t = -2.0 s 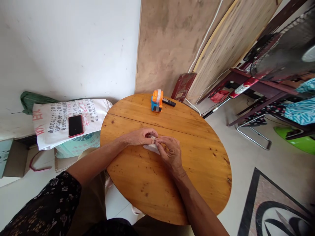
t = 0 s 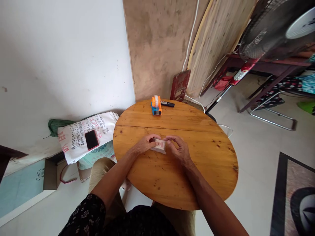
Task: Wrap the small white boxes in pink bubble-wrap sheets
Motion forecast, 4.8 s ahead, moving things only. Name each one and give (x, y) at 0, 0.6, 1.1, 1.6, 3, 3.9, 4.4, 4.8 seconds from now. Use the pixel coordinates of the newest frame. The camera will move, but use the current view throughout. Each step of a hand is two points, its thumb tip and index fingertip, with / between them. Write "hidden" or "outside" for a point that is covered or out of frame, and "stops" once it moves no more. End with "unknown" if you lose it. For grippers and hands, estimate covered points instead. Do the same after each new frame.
small white box with red logo: (159, 145) (159, 146) (159, 145) (158, 148) (161, 149) (159, 157) (160, 152) (162, 149)
left hand: (160, 144)/(161, 139) (153, 148)/(154, 139) (155, 147)/(154, 138) (157, 151)/(154, 135) (158, 149)/(159, 142) (155, 134)/(154, 136) (153, 132)/(153, 132) (148, 137)/(149, 132)
right hand: (168, 141)/(165, 140) (159, 146)/(160, 143) (163, 141)/(162, 143) (166, 138)/(164, 140) (173, 127)/(173, 131) (170, 134)/(171, 137) (174, 134)/(173, 135) (176, 134)/(176, 134)

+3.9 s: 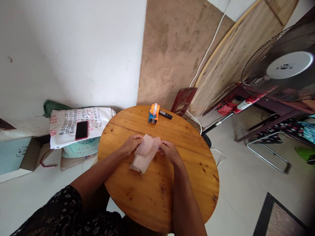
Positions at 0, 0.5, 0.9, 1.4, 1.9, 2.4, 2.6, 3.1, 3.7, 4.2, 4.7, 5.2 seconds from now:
small white box with red logo: (138, 165) (141, 159) (144, 157) (144, 157) (144, 157) (144, 157) (144, 157) (151, 158) (189, 166) stops
pink bubble-wrap sheet: (145, 154) (148, 152) (148, 151) (148, 156) (148, 155) (148, 156) (148, 157) (147, 156) (146, 158) (143, 161) stops
left hand: (143, 140)/(142, 142) (142, 138)/(142, 138) (136, 142)/(139, 137) (133, 144)/(133, 138) (131, 142)/(133, 134) (140, 166)/(148, 144) (141, 169)/(147, 143) (142, 169)/(147, 144) (142, 172)/(147, 149) (145, 149)/(148, 142) (142, 136)/(143, 136) (149, 134)/(147, 134)
right hand: (158, 144)/(158, 148) (162, 146)/(162, 146) (164, 146)/(164, 145) (167, 148)/(166, 149) (168, 146)/(166, 149) (167, 144)/(164, 145) (169, 143)/(169, 143) (153, 163)/(152, 150) (161, 162)/(162, 153) (155, 147)/(154, 144) (163, 143)/(163, 138) (165, 144)/(162, 143)

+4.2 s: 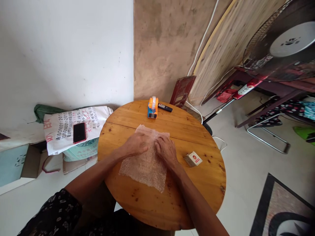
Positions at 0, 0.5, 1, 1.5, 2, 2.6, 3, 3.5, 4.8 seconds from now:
small white box with red logo: (193, 159) (193, 159) (193, 159) (193, 159) (193, 159) (193, 159) (194, 161) (156, 147) (150, 153)
pink bubble-wrap sheet: (146, 159) (147, 160) (148, 159) (147, 161) (147, 158) (149, 154) (148, 155) (148, 154) (150, 153)
left hand: (147, 147)/(150, 139) (143, 133)/(144, 134) (150, 131)/(148, 131) (143, 133)/(145, 124) (148, 134)/(150, 126) (157, 177)/(159, 155) (157, 176)/(159, 155) (157, 175)/(161, 152) (143, 165)/(147, 144)
right hand: (158, 144)/(156, 140) (166, 138)/(165, 133) (167, 140)/(165, 139) (166, 142)/(168, 133) (165, 141)/(169, 131) (174, 144)/(177, 134) (187, 158)/(192, 153) (155, 143)/(154, 142) (151, 159)/(151, 147)

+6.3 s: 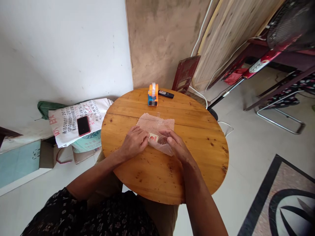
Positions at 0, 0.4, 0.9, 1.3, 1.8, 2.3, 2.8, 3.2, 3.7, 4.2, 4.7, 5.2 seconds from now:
pink bubble-wrap sheet: (157, 132) (157, 130) (156, 130) (155, 130) (154, 131) (155, 133) (156, 134) (153, 129) (150, 131) (152, 130) (160, 130) (161, 128)
left hand: (146, 137)/(148, 139) (149, 137)/(148, 131) (150, 136)/(147, 137) (151, 137)/(148, 137) (151, 138)/(149, 139) (151, 138)/(150, 139) (151, 137)/(153, 135) (151, 135)/(151, 133) (137, 136)/(134, 132) (142, 135)/(140, 135) (152, 139)/(152, 139) (151, 142)/(153, 143)
right hand: (165, 138)/(160, 133) (158, 139)/(161, 141) (158, 137)/(161, 140) (159, 136)/(160, 140) (159, 138)/(162, 141) (160, 137)/(163, 141) (163, 137)/(161, 135) (154, 143)/(152, 141) (152, 146)/(148, 137) (152, 146)/(148, 140) (153, 145)/(152, 130) (154, 146)/(153, 129)

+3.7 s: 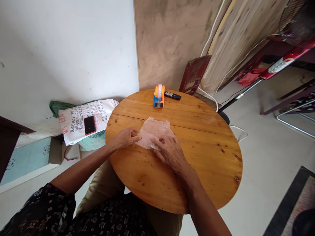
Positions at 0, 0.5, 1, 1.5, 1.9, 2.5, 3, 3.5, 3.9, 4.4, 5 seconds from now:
small white box with red logo: (154, 144) (154, 144) (158, 144) (161, 146) (161, 146) (160, 147) (162, 147) (161, 147) (158, 144) (160, 144) hidden
pink bubble-wrap sheet: (155, 133) (157, 132) (165, 133) (166, 131) (166, 132) (168, 140) (167, 137) (160, 133) (160, 132) (161, 133) (162, 135)
left hand: (141, 138)/(138, 134) (146, 137)/(144, 137) (156, 142)/(156, 142) (155, 145)/(157, 146) (156, 145)/(160, 147) (157, 145)/(158, 146) (158, 145)/(157, 146) (158, 145)/(160, 145) (157, 146)/(161, 135) (158, 146)/(162, 138) (157, 147)/(163, 141)
right hand: (156, 149)/(152, 140) (156, 149)/(152, 142) (157, 148)/(156, 132) (158, 149)/(158, 132) (160, 150)/(158, 132) (181, 154)/(183, 151) (171, 146)/(175, 138) (164, 144)/(165, 135) (162, 150)/(160, 135) (167, 144)/(165, 133) (171, 128)/(165, 129)

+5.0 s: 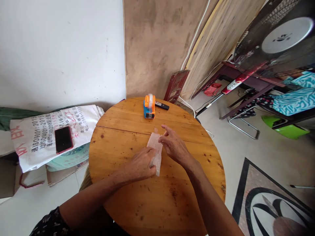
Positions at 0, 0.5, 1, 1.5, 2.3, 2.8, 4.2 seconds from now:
pink bubble-wrap sheet: (156, 150) (153, 153) (155, 150) (155, 150) (154, 150) (155, 151) (151, 164)
left hand: (151, 165)/(157, 157) (153, 165)/(161, 159) (152, 165)/(159, 162) (152, 165)/(158, 163) (151, 165)/(158, 162) (151, 163)/(157, 158) (143, 170)/(152, 156)
right hand: (163, 141)/(157, 142) (155, 144)/(151, 142) (159, 137)/(161, 134) (156, 139)/(160, 138) (154, 136)/(156, 137) (156, 141)/(157, 142) (153, 174)/(145, 170)

